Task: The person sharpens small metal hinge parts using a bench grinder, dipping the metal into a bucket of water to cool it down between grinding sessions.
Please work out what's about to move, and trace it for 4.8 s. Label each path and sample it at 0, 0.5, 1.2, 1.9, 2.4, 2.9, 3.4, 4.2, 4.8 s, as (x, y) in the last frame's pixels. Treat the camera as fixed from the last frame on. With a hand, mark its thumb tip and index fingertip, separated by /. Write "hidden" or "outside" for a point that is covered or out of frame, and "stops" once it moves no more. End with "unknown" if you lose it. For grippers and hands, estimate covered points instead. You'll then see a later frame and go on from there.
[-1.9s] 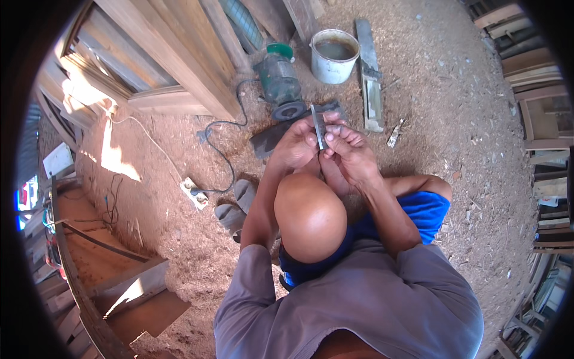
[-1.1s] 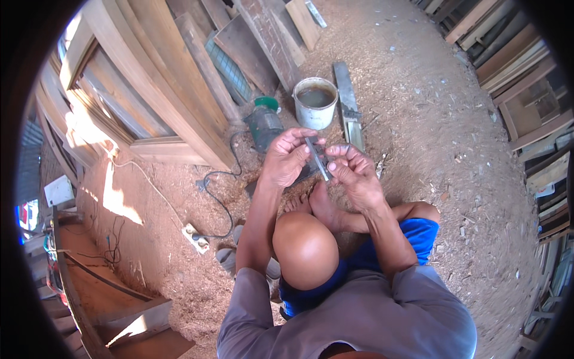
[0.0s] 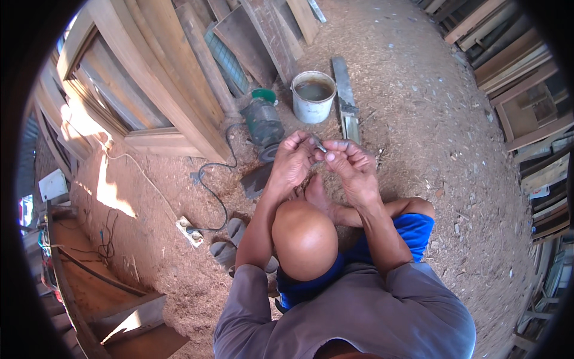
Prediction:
small slotted metal blade: (320, 147) (321, 146) (328, 146) (327, 148) (315, 154) (313, 158) (315, 151) (306, 154) (304, 156)
left hand: (312, 140)/(311, 139) (314, 141)/(314, 140) (309, 148)/(307, 145) (307, 149)/(307, 147) (297, 144)/(297, 139) (304, 150)/(306, 139) (306, 163)/(328, 149) (305, 162)/(321, 156) (295, 158)/(316, 155)
right hand: (328, 155)/(326, 145) (328, 154)/(326, 144) (340, 149)/(340, 150) (355, 142)/(349, 145) (334, 162)/(331, 157) (324, 168)/(322, 164) (326, 163)/(324, 159) (320, 166)/(315, 164) (318, 168)/(314, 166)

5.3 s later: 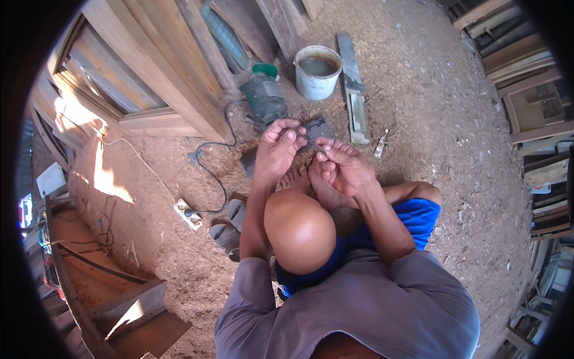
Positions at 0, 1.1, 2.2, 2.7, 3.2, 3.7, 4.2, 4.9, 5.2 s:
small slotted metal blade: (309, 141) (291, 147) (287, 143) (286, 142) (283, 143) (286, 142) (286, 142) (284, 143) (281, 143)
left hand: (290, 132)/(294, 123) (281, 153)/(281, 153) (276, 148)/(278, 147) (276, 146)/(277, 147) (274, 146)/(275, 147) (276, 146)/(276, 146) (277, 146)/(277, 146) (273, 147)/(274, 147) (271, 148)/(272, 147)
right hand: (329, 145)/(323, 144) (299, 145)/(303, 144) (296, 140)/(299, 140) (294, 139)/(297, 141) (291, 140)/(292, 141) (294, 139)/(294, 141) (294, 138)/(295, 140) (291, 139)/(292, 140) (289, 140)/(289, 141)

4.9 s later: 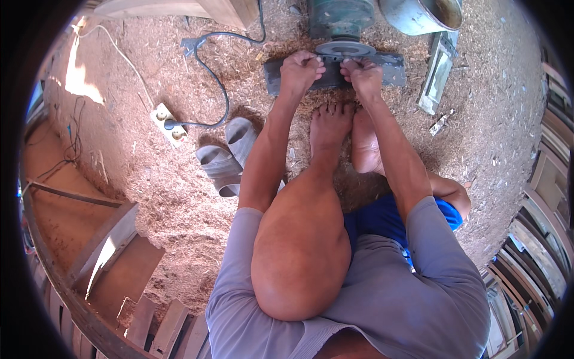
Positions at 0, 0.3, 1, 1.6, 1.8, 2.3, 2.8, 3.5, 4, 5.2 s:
small slotted metal blade: (333, 59) (330, 59) (326, 59) (330, 59) (331, 59) (335, 59) (335, 59) (328, 59) (325, 59) (358, 96)
left hand: (316, 58)/(316, 58) (313, 59)/(314, 58) (310, 59)/(309, 58) (314, 58)/(314, 58) (315, 58)/(315, 58) (320, 58)/(320, 57) (319, 58)/(320, 58) (313, 59)/(314, 58) (309, 59)/(311, 58) (358, 85)/(356, 69)
right hand: (346, 60)/(345, 61) (342, 60)/(341, 61) (338, 59)/(337, 60) (344, 59)/(342, 61) (344, 60)/(343, 61) (350, 61)/(349, 62) (350, 61)/(349, 61) (343, 60)/(342, 60) (339, 59)/(338, 61) (367, 112)/(363, 106)

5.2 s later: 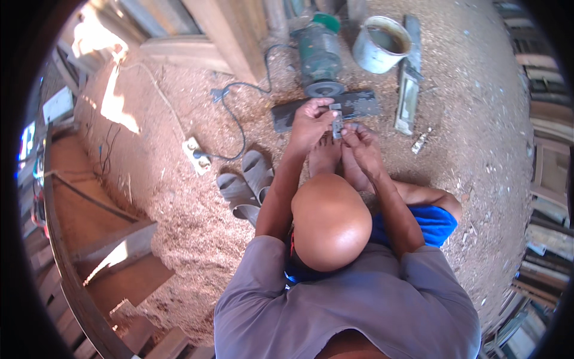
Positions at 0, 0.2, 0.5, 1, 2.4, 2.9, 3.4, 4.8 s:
small slotted metal blade: (336, 121) (350, 114) (373, 108) (358, 119) (343, 124) (341, 129) (359, 124) (378, 107)
left hand: (334, 113)/(333, 102) (348, 108)/(346, 91) (362, 128)/(364, 106) (346, 124)/(374, 113) (336, 119)/(356, 122) (326, 116)/(353, 118) (344, 107)/(351, 101) (368, 99)/(371, 99)
right hand: (344, 132)/(342, 129) (353, 127)/(351, 125) (373, 122)/(372, 119) (365, 133)/(360, 129) (353, 138)/(350, 137) (354, 142)/(347, 139) (370, 137)/(363, 134) (392, 125)/(389, 113)

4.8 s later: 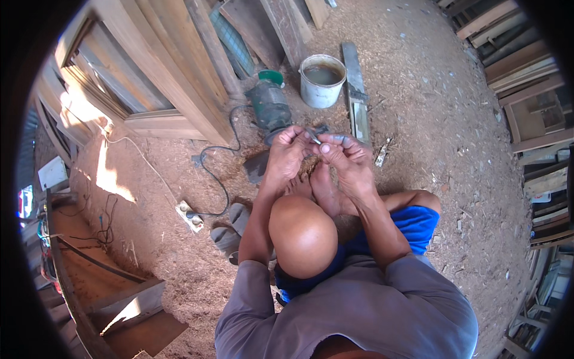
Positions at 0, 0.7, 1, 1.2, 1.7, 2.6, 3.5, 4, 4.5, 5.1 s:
small slotted metal blade: (313, 137) (316, 136) (317, 136) (318, 136) (311, 138) (311, 144) (299, 153) (297, 158) (308, 151) (318, 138)
left hand: (306, 134)/(309, 133) (309, 134)/(312, 136) (309, 136)/(314, 136) (310, 135)/(315, 136) (307, 136)/(309, 136) (302, 136)/(305, 128) (288, 147)/(307, 138) (281, 148)/(302, 140) (296, 143)/(301, 135) (315, 158)/(318, 139)
right hand: (324, 148)/(321, 139) (325, 146)/(322, 138) (326, 144)/(323, 136) (328, 144)/(325, 136) (319, 150)/(319, 141) (324, 151)/(320, 147) (313, 160)/(311, 157) (311, 165)/(308, 162) (316, 159)/(314, 158) (326, 150)/(324, 145)

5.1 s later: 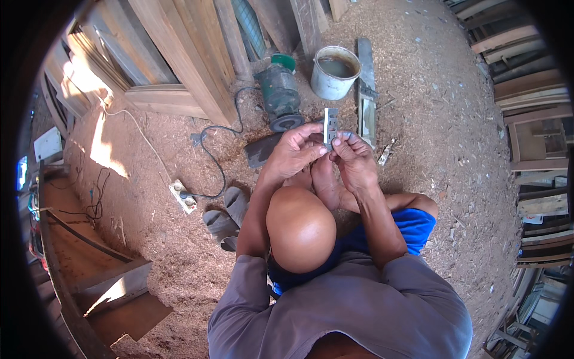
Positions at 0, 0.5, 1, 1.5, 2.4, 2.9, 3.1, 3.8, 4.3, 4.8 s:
small slotted metal blade: (330, 128) (356, 81) (337, 63) (338, 66) (295, 107) (277, 152) (276, 151) (267, 157) (266, 160) (266, 162)
left hand: (324, 149)/(329, 130) (248, 139)/(249, 128) (244, 167)/(244, 159) (243, 171)/(245, 164) (262, 165)/(260, 156) (272, 147)/(271, 147) (271, 149)/(269, 147) (255, 153)/(269, 142) (258, 154)/(267, 148) (251, 154)/(267, 147)
right hand: (337, 142)/(334, 136) (362, 89)/(360, 84) (337, 62)/(342, 63) (340, 75)/(341, 76) (299, 110)/(297, 106) (281, 151)/(278, 150) (282, 154)/(280, 154) (276, 159)/(272, 160) (274, 160)/(269, 161) (274, 163)/(269, 165)

